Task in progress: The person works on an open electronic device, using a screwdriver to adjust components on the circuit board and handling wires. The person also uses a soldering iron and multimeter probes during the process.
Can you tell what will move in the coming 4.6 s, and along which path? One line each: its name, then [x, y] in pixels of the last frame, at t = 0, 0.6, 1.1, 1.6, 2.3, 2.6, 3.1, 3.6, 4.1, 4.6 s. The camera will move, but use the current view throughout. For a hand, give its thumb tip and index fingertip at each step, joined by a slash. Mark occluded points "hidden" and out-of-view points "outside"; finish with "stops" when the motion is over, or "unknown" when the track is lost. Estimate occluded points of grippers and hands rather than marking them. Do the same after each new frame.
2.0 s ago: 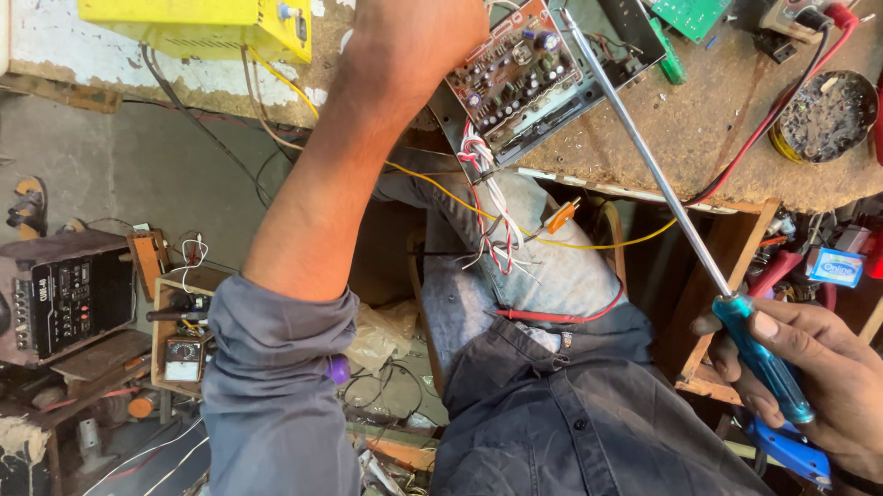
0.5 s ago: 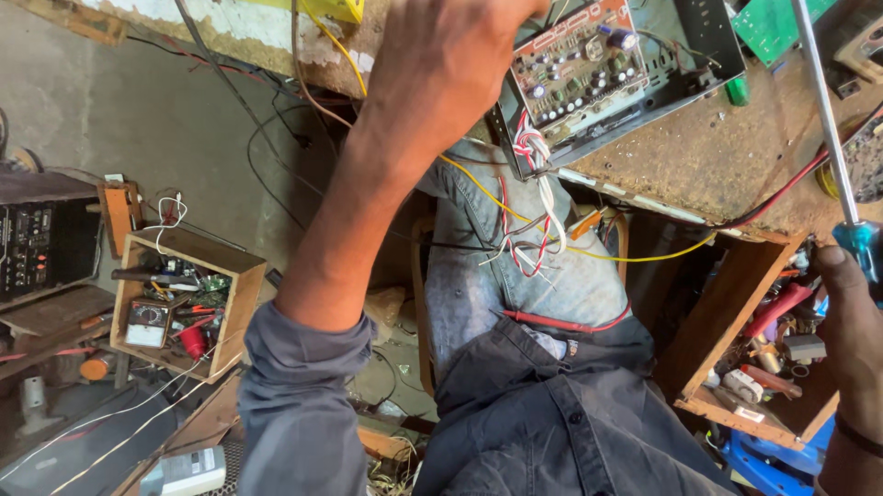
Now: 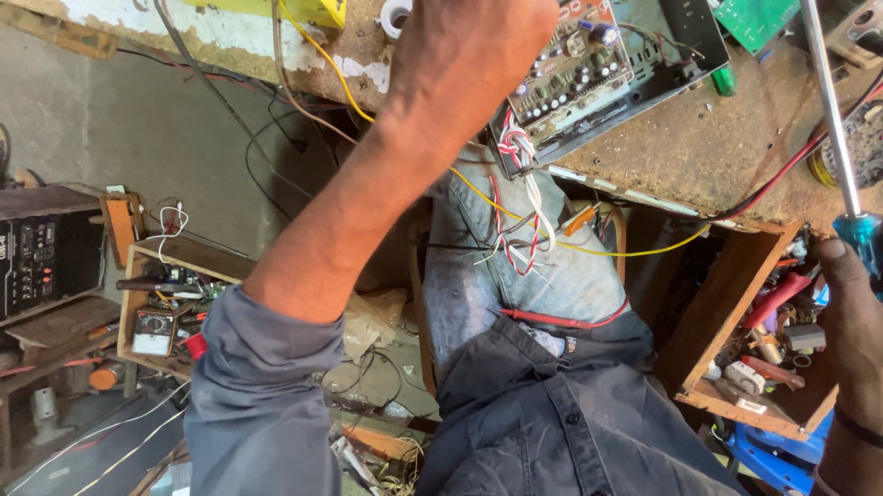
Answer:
long screwdriver with teal handle: [839, 149] [818, 143] [858, 86] [829, 112] [714, 223] [658, 266] [660, 261] [708, 241] outside [709, 52]
tiny metal screw: hidden hidden hidden hidden [317, 156] [377, 174] [439, 152] hidden hidden hidden
right hand: [828, 250]/[823, 259] [821, 242]/[859, 225] [835, 262]/[835, 251] [828, 230]/[821, 230] [781, 291]/[798, 262] [763, 338]/[785, 310] [761, 340]/[772, 305] [792, 326]/[813, 301] [875, 144]/outside outside

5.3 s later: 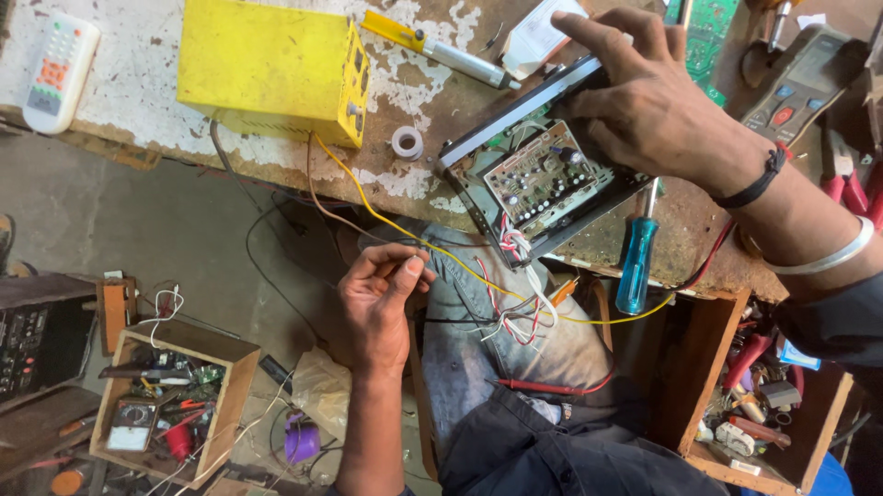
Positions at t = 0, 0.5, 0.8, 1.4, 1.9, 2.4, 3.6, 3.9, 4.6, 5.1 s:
left hand: [414, 263]/[409, 254] [416, 267]/[409, 258] [415, 269]/[408, 260] [421, 272]/[415, 263] [434, 267]/[431, 258] [439, 251]/[441, 237] [448, 225]/[446, 215] [440, 226]/[437, 217] [501, 249]/[498, 239] [496, 248]/[490, 238]
right hand: [591, 131]/[571, 120] [586, 127]/[571, 118] [619, 113]/[599, 102] [615, 127]/[584, 120] [605, 110]/[593, 102] [564, 102]/[558, 92] [522, 86]/[542, 89] [526, 85]/[550, 80] [528, 239]/[527, 230] [534, 250]/[538, 242]

